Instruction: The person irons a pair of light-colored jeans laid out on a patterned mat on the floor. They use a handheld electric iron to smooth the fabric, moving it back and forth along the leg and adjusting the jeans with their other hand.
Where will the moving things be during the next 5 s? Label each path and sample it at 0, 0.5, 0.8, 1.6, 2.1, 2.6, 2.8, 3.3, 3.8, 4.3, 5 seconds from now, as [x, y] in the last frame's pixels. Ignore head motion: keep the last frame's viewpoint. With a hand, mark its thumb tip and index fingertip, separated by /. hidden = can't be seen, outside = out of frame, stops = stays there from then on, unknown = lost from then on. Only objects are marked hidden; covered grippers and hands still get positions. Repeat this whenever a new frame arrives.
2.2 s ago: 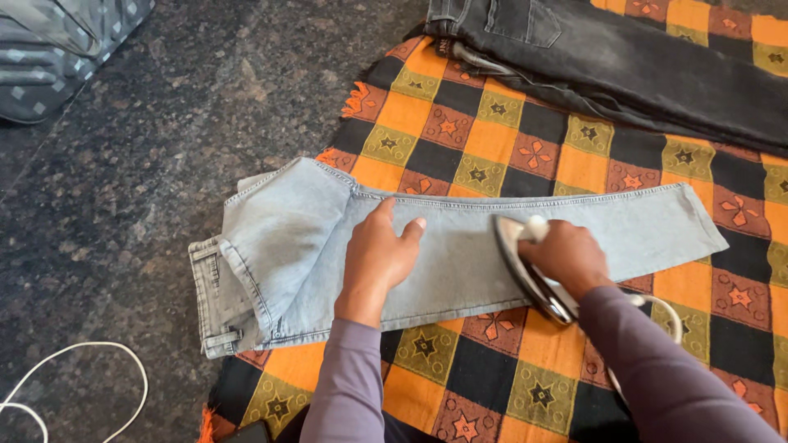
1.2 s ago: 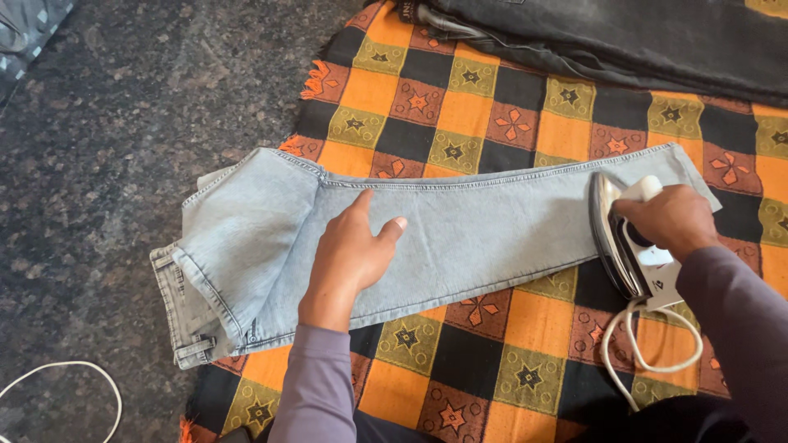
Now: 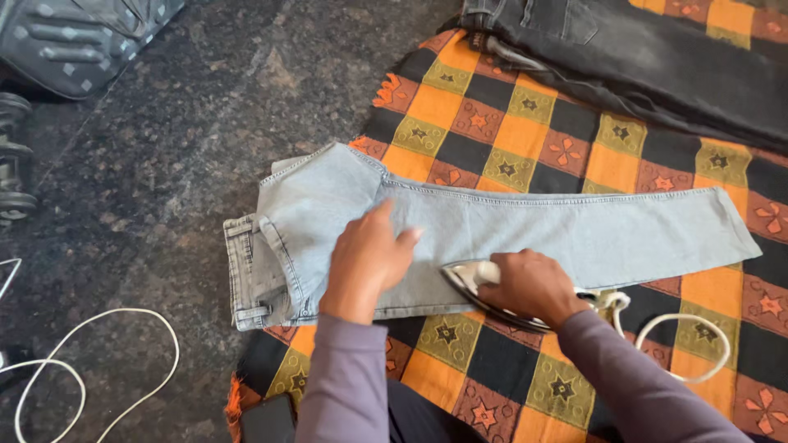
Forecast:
white electric iron: [502, 293] [448, 299] [467, 305] [466, 295] [413, 251] [390, 243] [395, 277] [486, 280] [610, 260] [714, 260] [649, 280]
light blue jeans: [461, 244] [461, 244] [461, 244] [419, 241] [438, 239] [437, 235] [445, 246] [440, 255] [483, 259] stops
left hand: [419, 232]/[388, 201] [403, 287]/[388, 246] [383, 283]/[356, 246] [342, 244]/[291, 212] [258, 209]/[252, 198] [286, 204]/[281, 200] [292, 205]/[289, 199] [335, 223]/[324, 222] [422, 292]/[412, 245] [503, 311]/[499, 260] [505, 312]/[497, 259]
right hand: [484, 286]/[495, 271] [424, 309]/[441, 277] [487, 327]/[492, 280] [503, 336]/[505, 292] [442, 284]/[442, 243] [423, 272]/[417, 233] [437, 303]/[422, 262] [522, 319]/[528, 272] [626, 305]/[652, 269] [712, 295]/[739, 280] [714, 309]/[696, 269]

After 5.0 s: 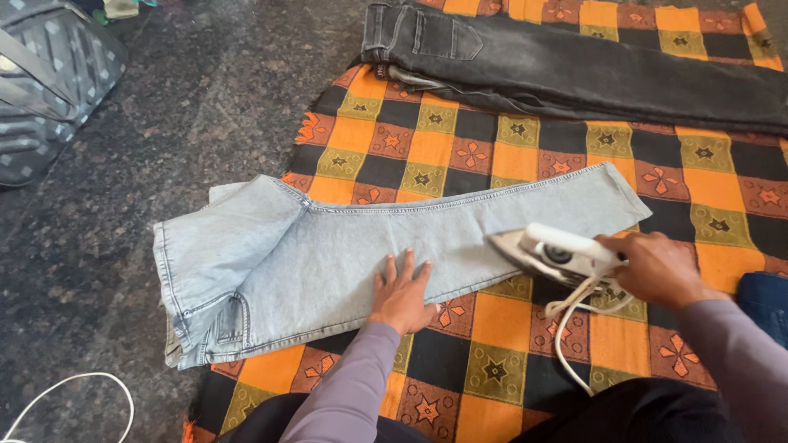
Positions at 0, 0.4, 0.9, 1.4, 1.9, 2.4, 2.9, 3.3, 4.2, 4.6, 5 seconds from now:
white electric iron: [560, 257] [468, 289] [372, 289] [350, 264] [412, 248] [506, 214] [607, 204] [584, 214] [434, 277] [347, 304] [313, 310]
left hand: [437, 307]/[426, 261] [370, 313]/[348, 293] [302, 284]/[283, 270] [304, 297]/[278, 279] [319, 306]/[273, 271] [326, 303]/[279, 268] [331, 299]/[283, 267] [331, 298]/[284, 267] [283, 277]/[260, 272] [261, 280]/[252, 282] [247, 282]/[223, 280]
right hand: [614, 272]/[596, 239] [523, 275]/[493, 256] [417, 303]/[396, 265] [369, 291]/[364, 251] [424, 279]/[434, 238] [514, 244]/[536, 205] [611, 233]/[641, 199] [612, 244]/[621, 203] [479, 257]/[454, 245] [397, 306]/[369, 278] [347, 330]/[337, 291]

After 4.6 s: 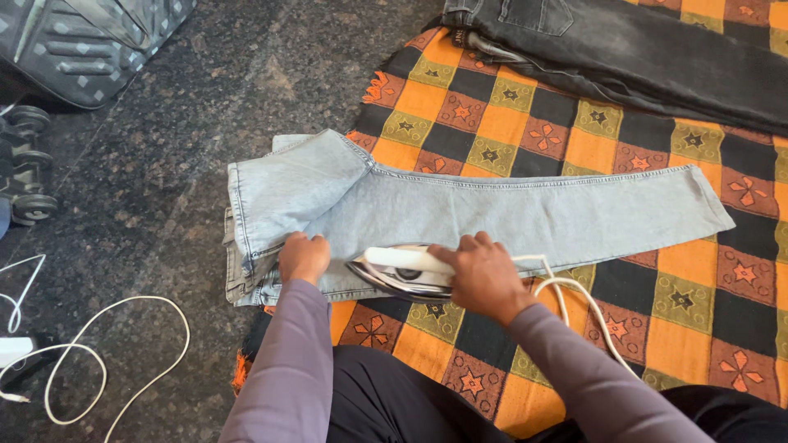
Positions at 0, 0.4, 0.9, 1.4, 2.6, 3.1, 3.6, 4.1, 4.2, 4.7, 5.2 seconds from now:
white electric iron: [408, 272] [373, 272] [369, 249] [386, 229] [454, 241] [475, 247] [494, 253] [515, 251] [517, 251] [531, 251] [547, 252]
left hand: [316, 237]/[306, 238] [306, 236]/[281, 231] [305, 229]/[274, 225] stops
right hand: [458, 281]/[432, 249] [405, 297]/[399, 257] [376, 284]/[390, 245] [395, 263]/[409, 228] [458, 277]/[479, 246] [479, 280]/[497, 253] [500, 286]/[519, 257] [517, 285]/[539, 259] [520, 283]/[539, 257] [532, 283]/[552, 260] [543, 282]/[562, 267]

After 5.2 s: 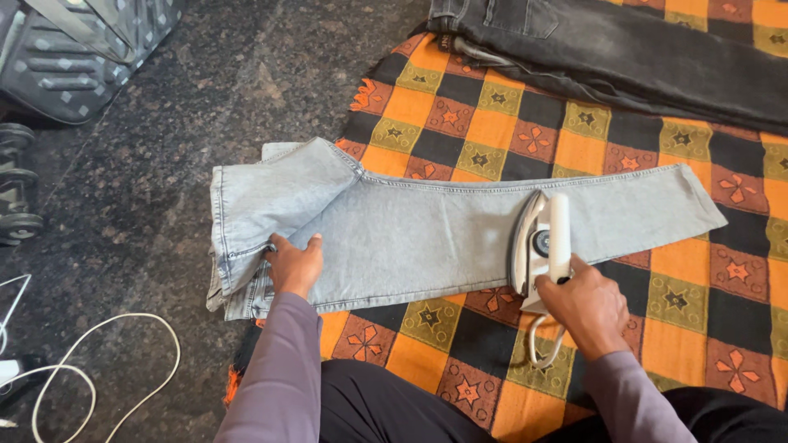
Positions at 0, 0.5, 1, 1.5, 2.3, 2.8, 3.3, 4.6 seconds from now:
white electric iron: [543, 247] [577, 240] [652, 222] [685, 214] [582, 249] [459, 278] [368, 310] [563, 222]
left hand: [317, 237]/[267, 234] [318, 237]/[267, 236] [321, 238]/[268, 237] [324, 238]/[265, 240] [325, 239]/[265, 239] [319, 235]/[266, 242] [298, 230]/[285, 249] [319, 242]/[288, 246]
right hand: [540, 278]/[560, 263] [571, 271]/[595, 261] [655, 251]/[687, 233] [708, 244]/[729, 199] [646, 262]/[612, 227] [511, 270]/[473, 252] [404, 309]/[376, 285] [595, 250]/[596, 213]

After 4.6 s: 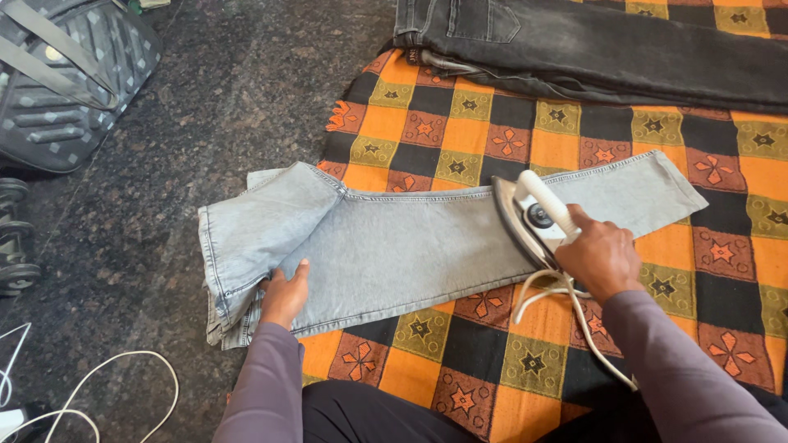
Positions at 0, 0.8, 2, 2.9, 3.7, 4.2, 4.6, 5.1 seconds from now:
white electric iron: [539, 219] [575, 213] [693, 225] [742, 233] outside outside outside outside
left hand: [305, 261]/[275, 267] [306, 261]/[274, 267] [308, 263]/[277, 269] [310, 264]/[278, 269] [308, 267]/[277, 273] [310, 267]/[280, 271] [316, 271]/[282, 271] [320, 279]/[281, 271]
right hand: [572, 243]/[570, 207] [604, 241]/[616, 209] [684, 256]/[707, 244] [705, 281]/[746, 270] [712, 305]/[733, 300] [718, 299]/[725, 303] [724, 296]/[740, 292] [742, 308]/[761, 303]

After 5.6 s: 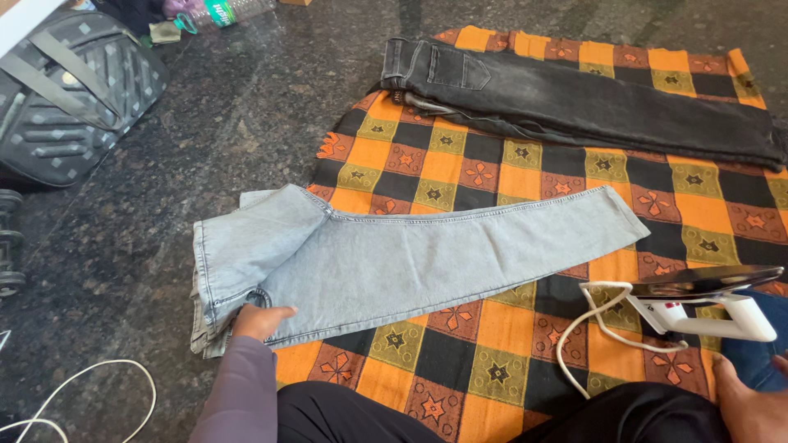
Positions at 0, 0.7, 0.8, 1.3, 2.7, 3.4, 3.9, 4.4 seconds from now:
light blue jeans: [406, 266] [406, 266] [406, 266] [406, 266] [406, 261] [373, 286] [401, 246] [410, 249]
left hand: [294, 310]/[264, 317] [293, 322]/[262, 307] [290, 326]/[263, 307] [300, 362]/[262, 297] [284, 314]/[278, 297] [151, 307]/[148, 292] [286, 263]/[271, 244] [317, 321]/[256, 273]
right hand: [710, 347]/[776, 357] [541, 253]/[562, 241] [557, 232]/[574, 232] [557, 247]/[585, 248] [560, 240]/[553, 243] [643, 237]/[653, 253] [520, 233]/[537, 203] [535, 256]/[541, 264]

